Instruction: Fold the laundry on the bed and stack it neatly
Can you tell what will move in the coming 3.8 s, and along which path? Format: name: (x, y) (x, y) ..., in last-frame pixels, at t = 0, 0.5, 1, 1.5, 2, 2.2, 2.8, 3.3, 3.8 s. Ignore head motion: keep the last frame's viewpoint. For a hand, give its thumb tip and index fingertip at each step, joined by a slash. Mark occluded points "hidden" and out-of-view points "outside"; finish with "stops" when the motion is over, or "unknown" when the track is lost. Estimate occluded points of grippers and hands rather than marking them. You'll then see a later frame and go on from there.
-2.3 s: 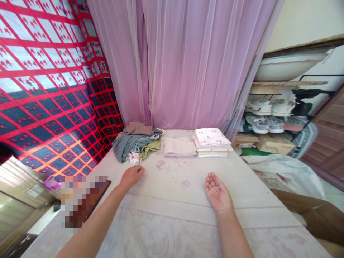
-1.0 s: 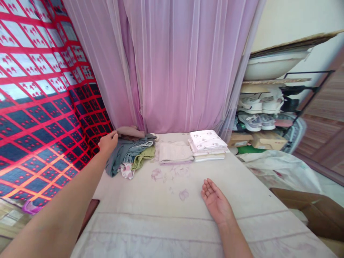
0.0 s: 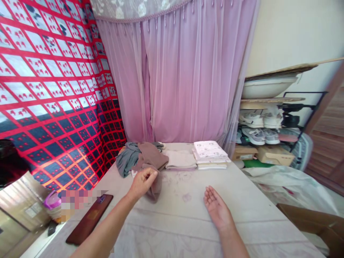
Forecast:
brown child's sweatpants: (152, 162) (152, 165) (153, 176) (154, 186) (154, 199) (153, 202) (165, 196) (169, 203) (189, 210)
left hand: (157, 173)/(154, 179) (147, 179)/(149, 176) (162, 203)/(173, 195) (151, 165)/(148, 157) (143, 189)/(137, 175) (137, 185)/(131, 173) (134, 178)/(132, 174) (127, 171)/(128, 167) (199, 195)/(203, 183)
right hand: (211, 190)/(210, 187) (209, 190)/(208, 187) (210, 190)/(209, 187) (214, 192)/(212, 189) (200, 197)/(197, 198) (190, 229)/(194, 230) (232, 207)/(227, 199) (221, 201)/(215, 196) (240, 189)/(233, 187)

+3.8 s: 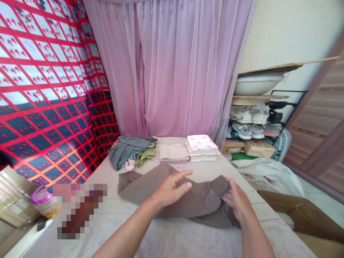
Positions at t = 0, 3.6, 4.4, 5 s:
brown child's sweatpants: (180, 199) (178, 209) (173, 203) (175, 205)
left hand: (190, 184)/(194, 173) (117, 192)/(121, 191) (129, 172)/(126, 169) (140, 196)/(142, 184)
right hand: (227, 178)/(221, 177) (236, 193)/(238, 192) (231, 175)/(233, 171) (211, 177)/(217, 171)

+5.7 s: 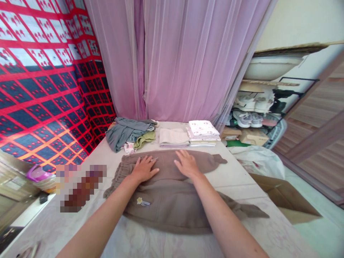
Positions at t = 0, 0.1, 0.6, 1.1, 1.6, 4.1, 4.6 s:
brown child's sweatpants: (173, 187) (173, 187) (173, 187) (173, 184) (170, 185) (179, 175) (174, 163)
left hand: (158, 170)/(156, 161) (158, 171)/(155, 159) (156, 168)/(152, 158) (137, 155)/(137, 156) (139, 152)/(138, 153) (126, 165)/(124, 171) (141, 161)/(140, 153)
right hand: (176, 161)/(176, 152) (167, 164)/(167, 156) (198, 156)/(198, 152) (210, 153)/(209, 155) (208, 151)/(205, 149) (248, 170)/(241, 173) (216, 157)/(219, 163)

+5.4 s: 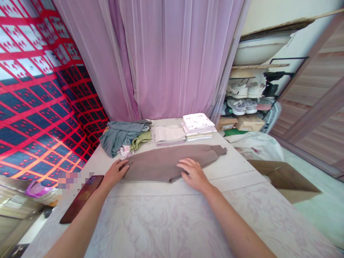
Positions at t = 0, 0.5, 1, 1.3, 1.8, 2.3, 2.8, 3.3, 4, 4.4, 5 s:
brown child's sweatpants: (169, 163) (168, 162) (165, 168) (164, 168) (166, 168) (167, 167) (168, 166) (167, 165) (167, 165) (165, 168) (163, 168)
left hand: (128, 166)/(128, 160) (127, 162)/(124, 166) (121, 162)/(118, 161) (132, 164)/(133, 155) (155, 158)/(155, 155) (152, 157)/(152, 157) (159, 158)/(161, 153) (174, 169)/(169, 157) (169, 178)/(171, 171) (170, 179)/(172, 172) (171, 179)/(173, 179)
right hand: (187, 171)/(179, 165) (175, 183)/(169, 174) (167, 188)/(166, 188) (176, 177)/(172, 175) (215, 152)/(219, 153) (218, 149)/(219, 150) (219, 149)/(222, 145) (189, 158)/(188, 151) (177, 156)/(175, 157) (163, 151)/(165, 152) (162, 151)/(162, 151)

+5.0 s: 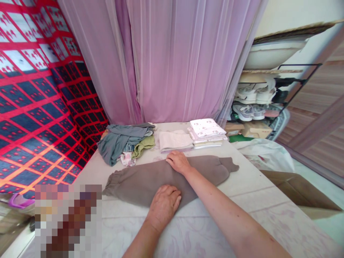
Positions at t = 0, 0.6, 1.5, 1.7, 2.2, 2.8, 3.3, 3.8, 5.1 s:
brown child's sweatpants: (169, 181) (169, 180) (170, 180) (170, 180) (170, 180) (170, 180) (170, 180) (169, 178) (174, 186)
left hand: (179, 196)/(181, 194) (179, 196)/(181, 194) (179, 194)/(175, 179) (179, 193)/(174, 178) (179, 193)/(174, 178) (179, 193)/(174, 177) (164, 202)/(167, 193) (142, 199)/(144, 196) (156, 181)/(153, 169)
right hand: (167, 160)/(167, 160) (168, 161)/(168, 160) (170, 166)/(167, 168) (175, 170)/(170, 166) (195, 155)/(196, 157) (189, 169)/(187, 160) (223, 183)/(210, 176) (227, 175)/(217, 170) (202, 177)/(199, 167)

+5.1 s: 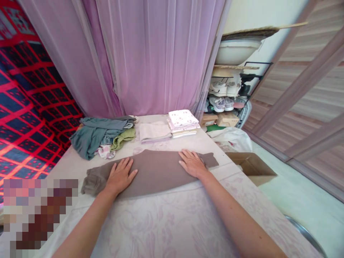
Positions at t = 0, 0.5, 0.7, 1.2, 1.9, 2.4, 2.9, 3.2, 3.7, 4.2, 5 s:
left hand: (136, 169)/(134, 160) (133, 180)/(132, 170) (122, 175)/(125, 168) (99, 170)/(96, 165) (99, 171)/(102, 164) (115, 185)/(120, 178) (118, 185)/(120, 176) (119, 184)/(121, 175) (120, 184)/(121, 176) (129, 194)/(134, 186) (133, 194)/(137, 184)
right hand: (178, 161)/(176, 153) (182, 161)/(181, 154) (182, 161)/(181, 154) (182, 161)/(182, 153) (183, 161)/(181, 153) (127, 163)/(123, 162) (122, 159)/(124, 158) (122, 159)/(123, 157) (133, 173)/(132, 164) (135, 179)/(135, 169) (172, 152)/(173, 152)

